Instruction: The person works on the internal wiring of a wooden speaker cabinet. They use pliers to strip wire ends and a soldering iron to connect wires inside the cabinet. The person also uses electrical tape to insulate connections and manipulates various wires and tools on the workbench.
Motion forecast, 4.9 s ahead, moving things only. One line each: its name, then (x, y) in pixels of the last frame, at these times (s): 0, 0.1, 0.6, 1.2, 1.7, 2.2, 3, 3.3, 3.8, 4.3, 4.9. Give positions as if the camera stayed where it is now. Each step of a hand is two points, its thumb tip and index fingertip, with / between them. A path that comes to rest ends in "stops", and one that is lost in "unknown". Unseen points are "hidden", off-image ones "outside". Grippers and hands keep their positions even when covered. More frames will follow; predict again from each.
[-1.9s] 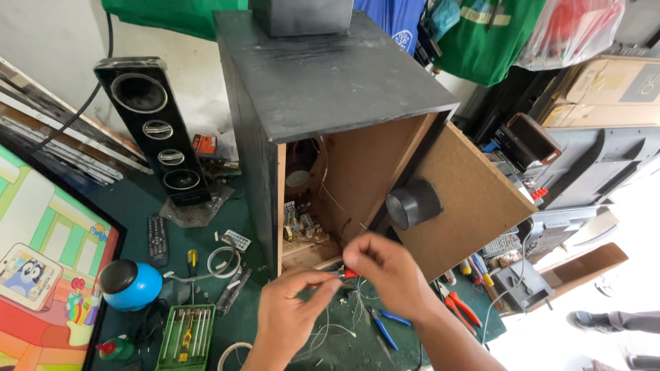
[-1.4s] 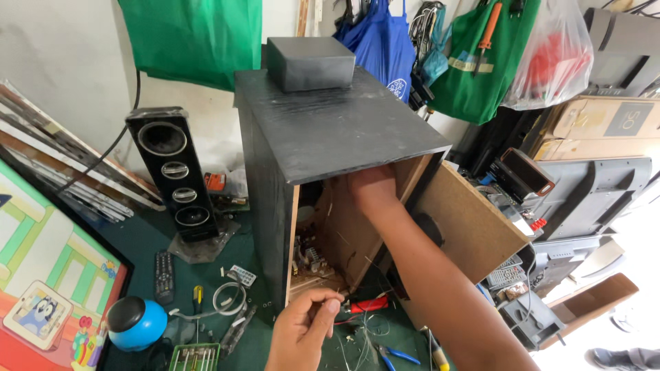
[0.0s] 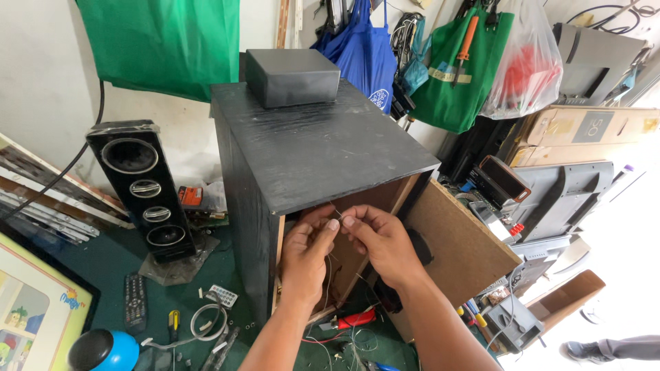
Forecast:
thin white wire: (329, 276) (329, 277) (324, 287) (320, 293) (318, 296) (322, 289) (319, 291) (323, 285) (325, 287) (325, 279) (321, 291)
left hand: (335, 229)/(333, 215) (337, 229)/(337, 218) stops
right hand: (347, 224)/(343, 229) (347, 224)/(342, 229) (348, 226)/(344, 226) (345, 222)/(344, 224) (354, 218)/(354, 222) (362, 223)/(356, 218) (352, 222)/(349, 221) (359, 226)/(356, 223) (352, 224)/(353, 223) (358, 226)/(357, 223) (355, 223)/(351, 220)

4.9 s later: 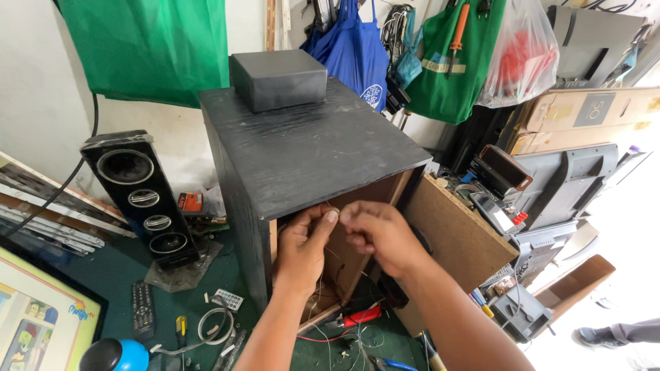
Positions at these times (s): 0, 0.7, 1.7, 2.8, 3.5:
thin white wire: (318, 292) (315, 300) (316, 298) (323, 275) (324, 278)

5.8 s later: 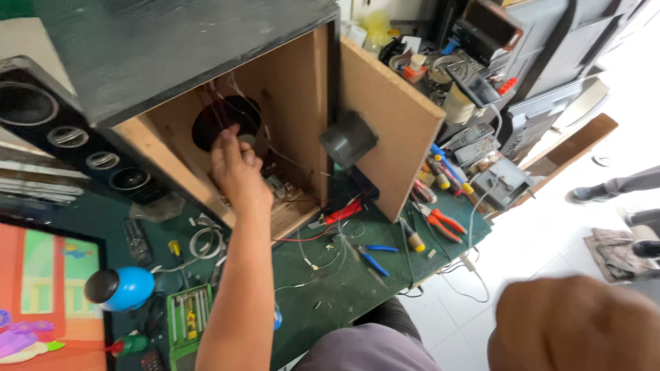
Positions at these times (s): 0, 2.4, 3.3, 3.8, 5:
blue solder spool: (276, 317) (265, 317) (234, 321) (159, 279) hidden
orange soldering iron: hidden hidden (316, 253) (335, 221) (309, 155)
left hand: (231, 139)/(236, 133) (280, 328)/(272, 329) (287, 323)/(287, 315) (285, 270)/(286, 267) (284, 195)/(264, 182)

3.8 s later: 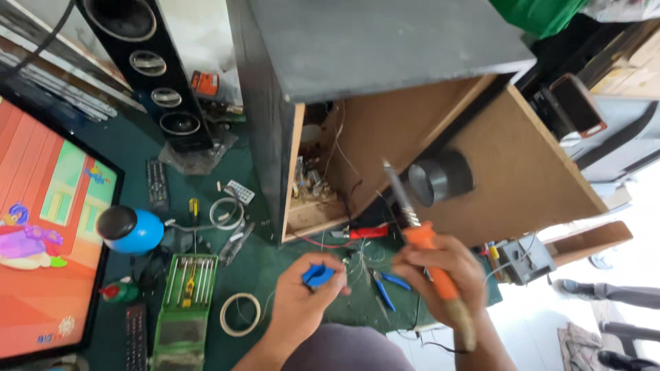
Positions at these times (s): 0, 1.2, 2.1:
orange soldering iron: (429, 254) (424, 177) (403, 187)
left hand: (342, 279)/(342, 275) (325, 192)/(311, 173) (336, 197)/(319, 185)
right hand: (400, 281)/(417, 264) (408, 181)/(425, 167) (392, 180)/(397, 178)

